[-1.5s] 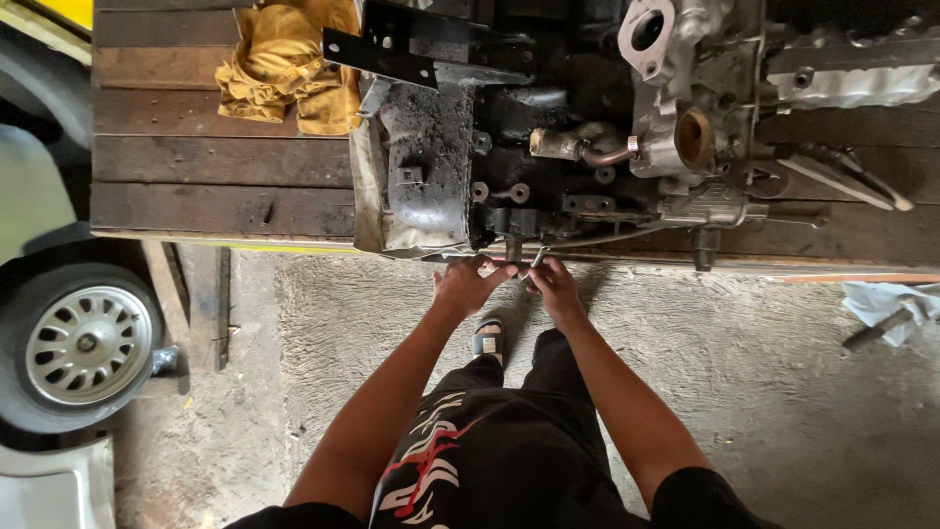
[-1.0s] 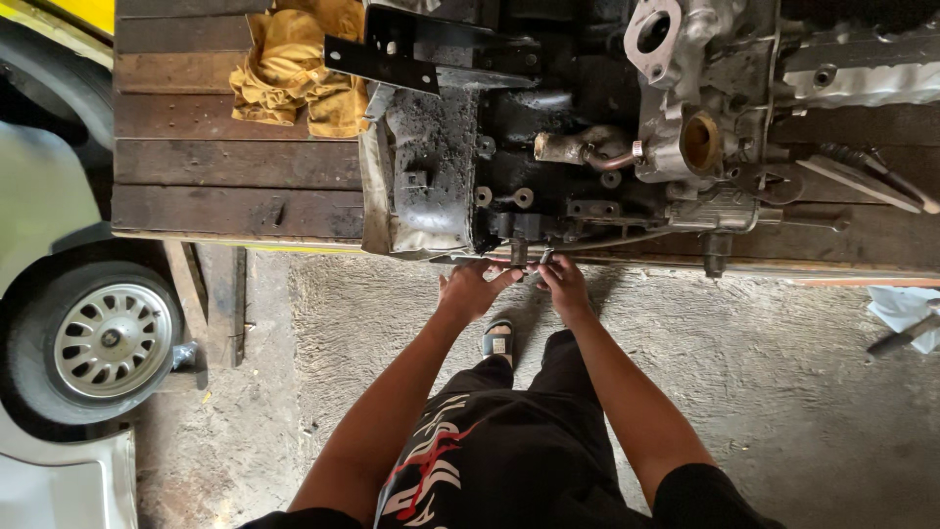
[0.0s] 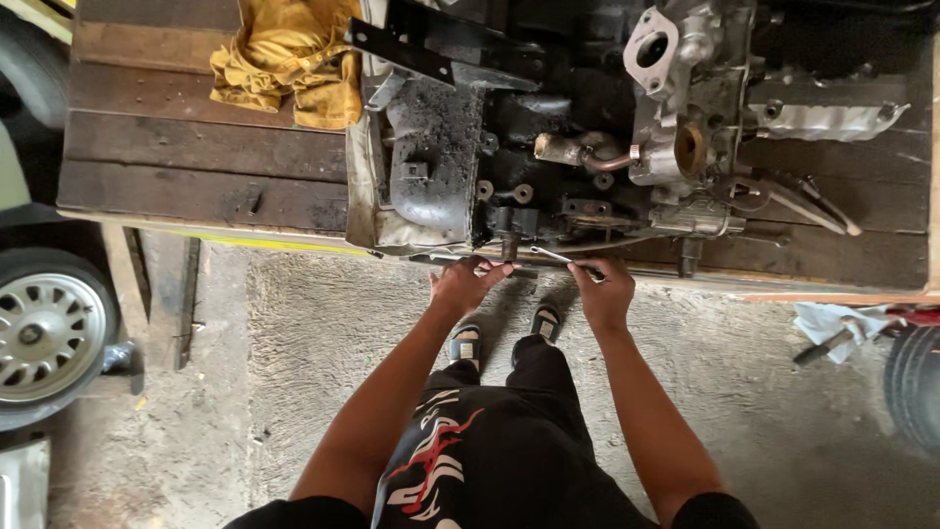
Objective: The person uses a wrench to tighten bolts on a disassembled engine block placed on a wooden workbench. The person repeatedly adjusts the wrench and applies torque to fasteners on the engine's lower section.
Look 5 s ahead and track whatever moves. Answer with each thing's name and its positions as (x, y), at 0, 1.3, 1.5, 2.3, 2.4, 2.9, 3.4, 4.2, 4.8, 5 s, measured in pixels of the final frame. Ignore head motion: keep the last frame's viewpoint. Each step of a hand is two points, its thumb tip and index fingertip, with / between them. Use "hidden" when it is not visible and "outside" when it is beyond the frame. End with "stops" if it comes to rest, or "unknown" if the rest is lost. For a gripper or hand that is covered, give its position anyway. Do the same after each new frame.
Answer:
silver combination wrench: (564, 260) (538, 267) (532, 268) (532, 260) (530, 261) (575, 258) (560, 259) (574, 258) (552, 268) (554, 264)
left hand: (511, 268)/(489, 264) (508, 266)/(483, 262) (509, 267)/(484, 264) (508, 272)/(482, 267) (507, 272)/(482, 269) (508, 267)/(486, 265) (511, 264)/(490, 262) (508, 265)/(484, 257) (483, 260)/(473, 259) (479, 260)/(468, 259)
right hand: (571, 265)/(580, 261) (537, 280)/(536, 278) (532, 279)/(528, 276) (528, 265)/(529, 260) (528, 262)/(530, 259) (566, 260)/(575, 255) (545, 258)/(547, 257) (565, 256)/(570, 250) (536, 243)/(543, 245) (535, 245)/(544, 246)

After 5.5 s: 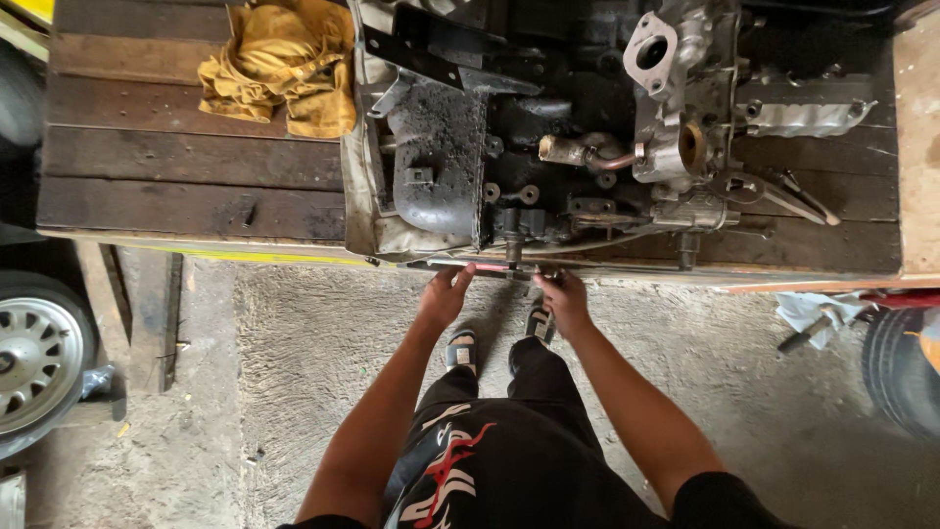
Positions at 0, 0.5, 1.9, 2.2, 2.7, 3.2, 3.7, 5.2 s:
silver combination wrench: (552, 278) (578, 274) (387, 239) (360, 232) (361, 236) (356, 256) (487, 297) (559, 267)
left hand: (472, 266)/(461, 268) (454, 271)/(448, 271) (325, 260)/(302, 241) (326, 251)/(301, 226) (321, 257)/(300, 230) (313, 257)/(292, 232) (342, 269)/(335, 250) (483, 241)/(460, 227)
right hand: (537, 277)/(540, 277) (568, 279)/(566, 272) (372, 240)/(380, 245) (348, 239)/(357, 228) (348, 245)/(355, 226) (356, 265)/(356, 264) (479, 301)/(483, 292) (556, 286)/(554, 276)

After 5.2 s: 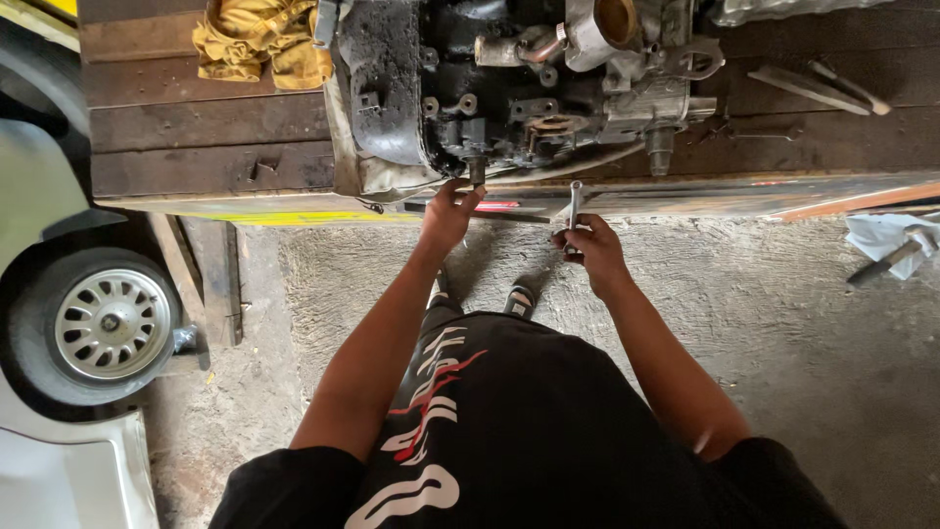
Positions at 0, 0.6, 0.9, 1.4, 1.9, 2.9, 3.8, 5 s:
silver combination wrench: (573, 215) (562, 210) (559, 212) (552, 208) (531, 192) (498, 183) (499, 185) (502, 168)
left hand: (482, 190)/(465, 181) (483, 195)/(469, 196) (484, 194)/(476, 200) (484, 193)/(478, 197) (481, 192)/(476, 198) (476, 194)/(475, 197) (443, 183)/(430, 196) (441, 169)/(425, 130)
right hand: (571, 235)/(569, 225) (567, 222)/(563, 216) (562, 222)/(559, 220) (553, 218)/(552, 216) (535, 201)/(534, 196) (496, 181)/(498, 172) (497, 186)/(497, 177) (499, 171)/(501, 166)

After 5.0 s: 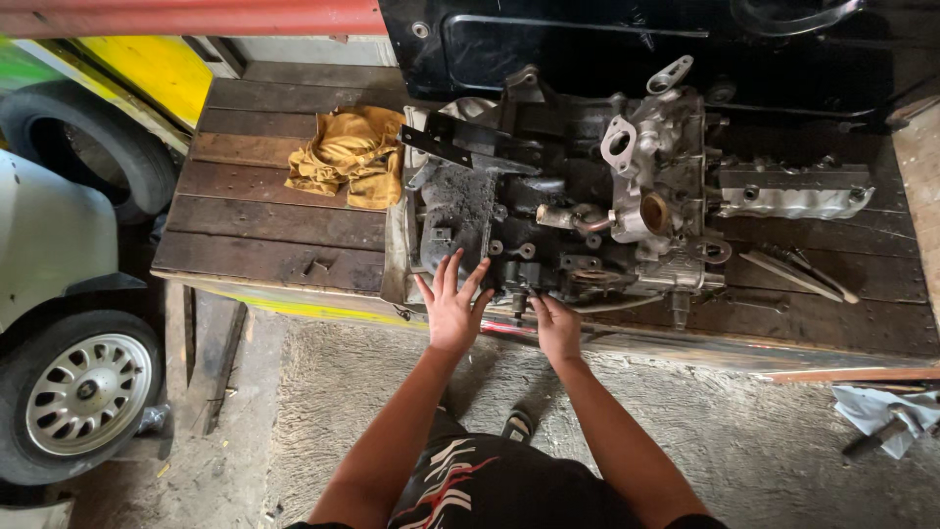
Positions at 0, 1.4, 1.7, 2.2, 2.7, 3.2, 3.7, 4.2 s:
silver combination wrench: (536, 298) (546, 304) (545, 303) (542, 311) (539, 302) (544, 300) (561, 295) (615, 300)
right hand: (534, 301)/(535, 297) (540, 306)/(547, 302) (543, 308)/(540, 309) (538, 307)/(533, 316) (538, 302)/(535, 302) (542, 300)/(543, 302) (564, 302)/(574, 296) (607, 304)/(605, 299)

